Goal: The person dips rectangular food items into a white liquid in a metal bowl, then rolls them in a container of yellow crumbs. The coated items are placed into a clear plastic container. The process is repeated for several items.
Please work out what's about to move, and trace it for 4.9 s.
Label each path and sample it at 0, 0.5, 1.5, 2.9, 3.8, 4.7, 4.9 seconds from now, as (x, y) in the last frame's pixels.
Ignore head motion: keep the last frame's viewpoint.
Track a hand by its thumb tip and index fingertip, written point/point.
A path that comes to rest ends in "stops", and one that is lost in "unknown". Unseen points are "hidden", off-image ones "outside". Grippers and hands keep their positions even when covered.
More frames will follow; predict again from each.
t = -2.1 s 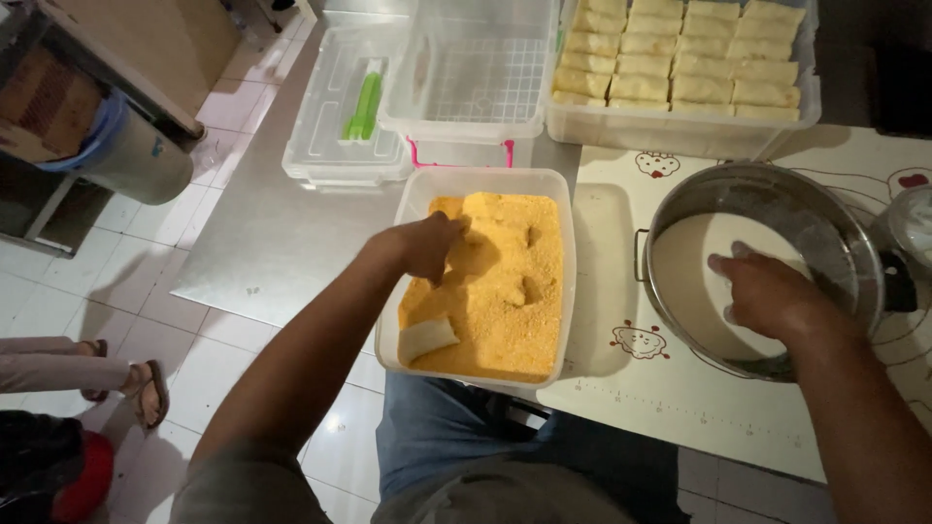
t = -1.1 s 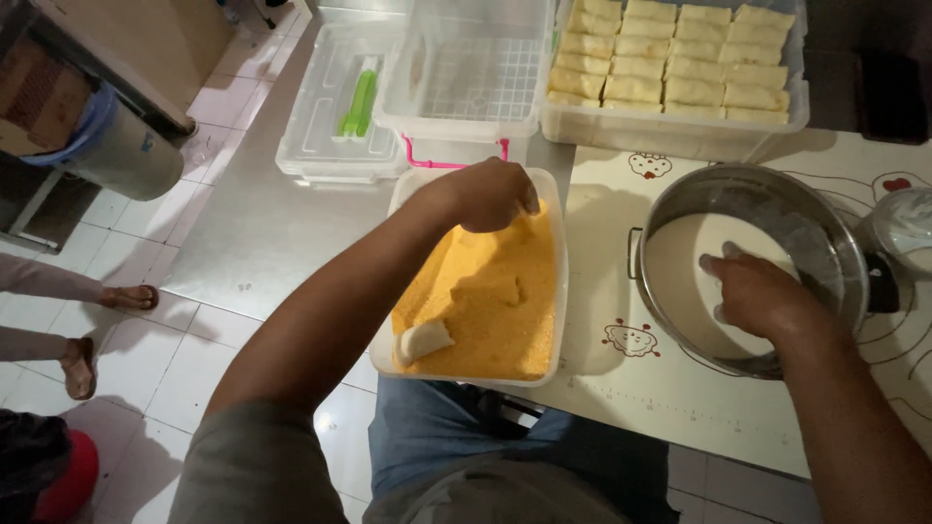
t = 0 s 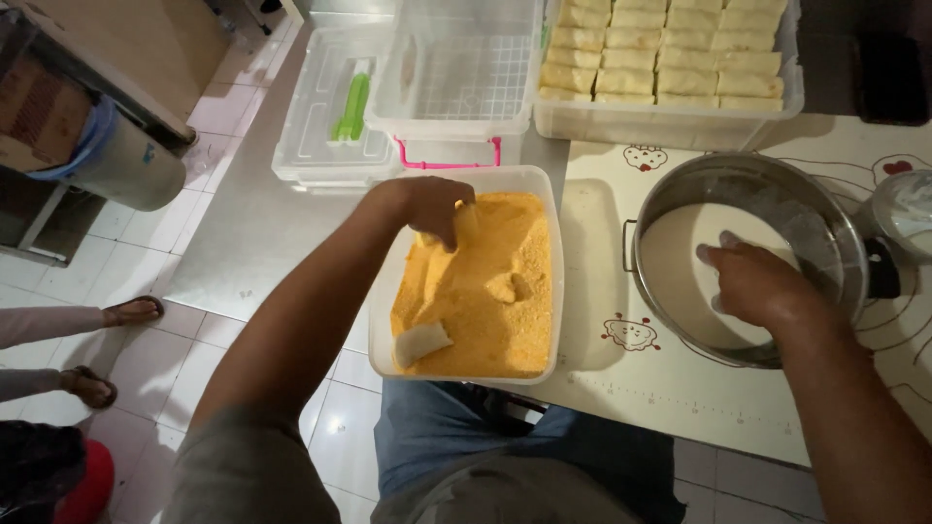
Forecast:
crumb-coated rectangular roll: (466, 223) (457, 243) (462, 246) (464, 238) (464, 238) hidden hidden
left hand: (451, 252)/(468, 212) (469, 223)/(453, 234) (447, 273)/(469, 230) (433, 209)/(442, 209) (449, 210)/(444, 221) (540, 245)/(530, 210) (546, 290)/(534, 221)

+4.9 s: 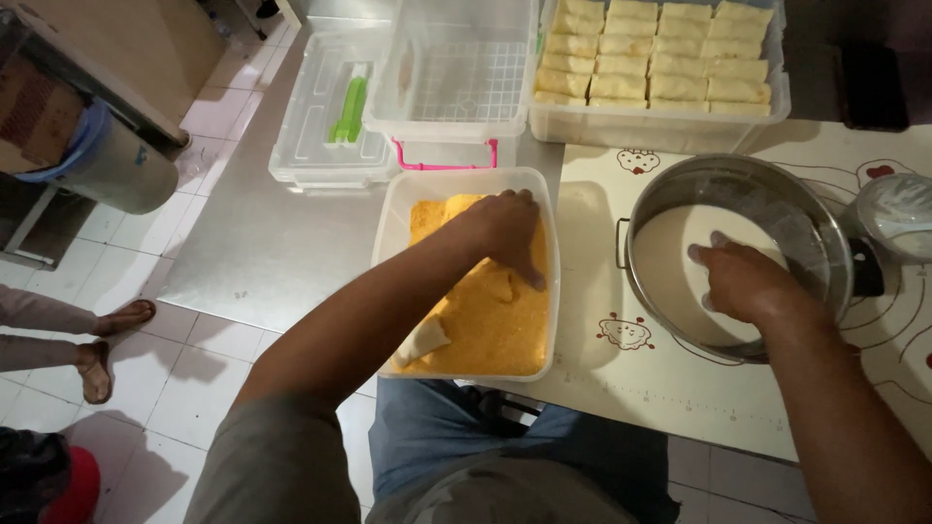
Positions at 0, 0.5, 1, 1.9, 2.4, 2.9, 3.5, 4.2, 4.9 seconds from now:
crumb-coated rectangular roll: hidden hidden hidden hidden hidden hidden (472, 239) (461, 222) (427, 247)
left hand: (541, 291)/(529, 223) (516, 233)/(526, 217) (446, 211)/(452, 222) (536, 275)/(532, 225) (489, 226)/(475, 218) (450, 245)/(457, 198) (473, 269)/(477, 252) (454, 248)/(445, 217) (448, 256)/(446, 239)

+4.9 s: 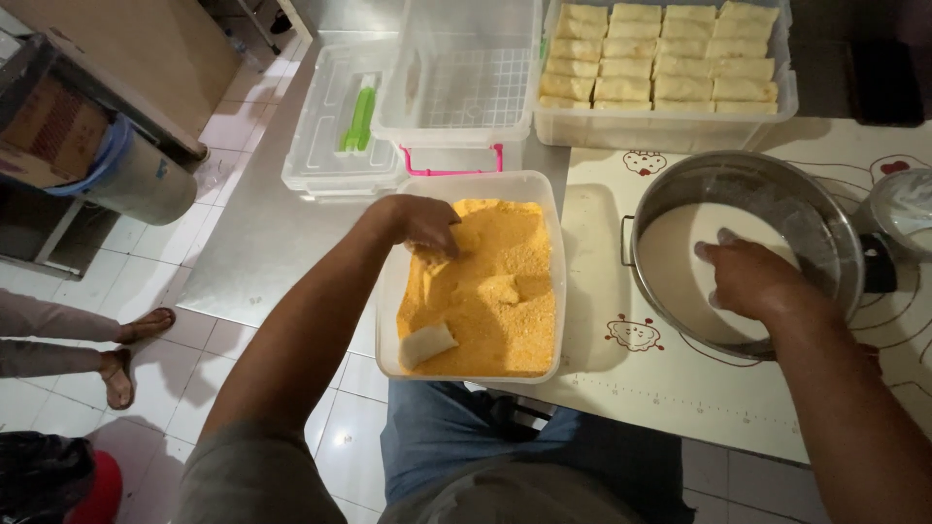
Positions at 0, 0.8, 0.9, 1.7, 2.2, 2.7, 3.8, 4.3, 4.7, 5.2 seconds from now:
crumb-coated rectangular roll: (434, 250) (458, 230) (442, 234) (465, 80) (468, 113) (445, 160) (423, 169) (424, 152) stops
left hand: (455, 259)/(453, 242) (458, 253)/(454, 230) (453, 249)/(469, 236) (473, 101)/(477, 84) (459, 140)/(478, 125) (440, 180)/(454, 171) (433, 168)/(466, 167) (480, 223)/(487, 201) (503, 322)/(520, 252) (499, 322)/(497, 300)
right hand: (722, 298)/(701, 245) (724, 297)/(702, 246) (726, 296)/(702, 245) (716, 321)/(700, 271) (719, 333)/(716, 297) (718, 329)/(722, 306) (726, 332)/(724, 314) (716, 309)/(718, 282) (705, 297)/(713, 273) (708, 300)/(710, 280)

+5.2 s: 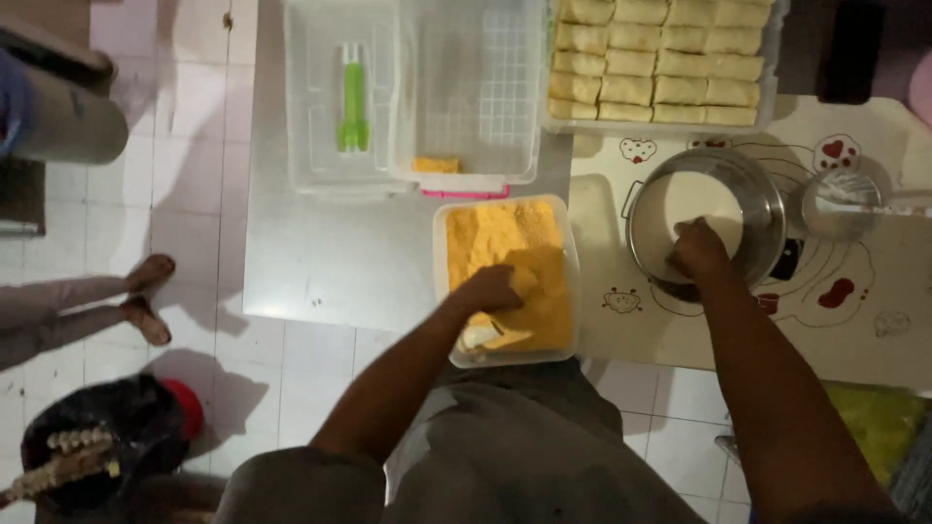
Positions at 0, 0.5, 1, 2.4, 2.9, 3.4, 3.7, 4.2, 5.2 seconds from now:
crumb-coated rectangular roll: (520, 282) (500, 271) (505, 274) (478, 120) (452, 142) (449, 148) (448, 145) (447, 151) (440, 147)
left hand: (521, 307)/(512, 278) (473, 277)/(474, 240) (490, 295)/(507, 262) (467, 147)/(478, 124) (448, 150)/(460, 133) (436, 151)/(450, 144) (437, 142)/(448, 139) (444, 150)/(460, 157) (530, 311)/(524, 238)

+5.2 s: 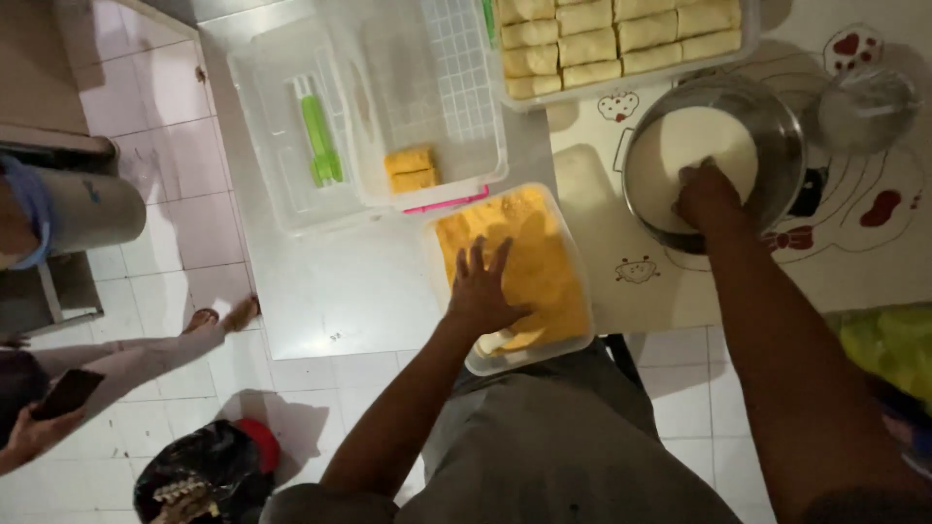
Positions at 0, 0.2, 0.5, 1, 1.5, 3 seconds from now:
left hand: (531, 311)/(509, 237) (558, 312)/(533, 231) (519, 257)/(523, 226) (498, 303)/(492, 289) (473, 322)/(477, 330) (484, 314)/(477, 311)
right hand: (679, 199)/(681, 176) (676, 198)/(678, 171) (684, 194)/(678, 169) (682, 170)/(691, 156) (684, 201)/(675, 172) (678, 201)/(673, 181)

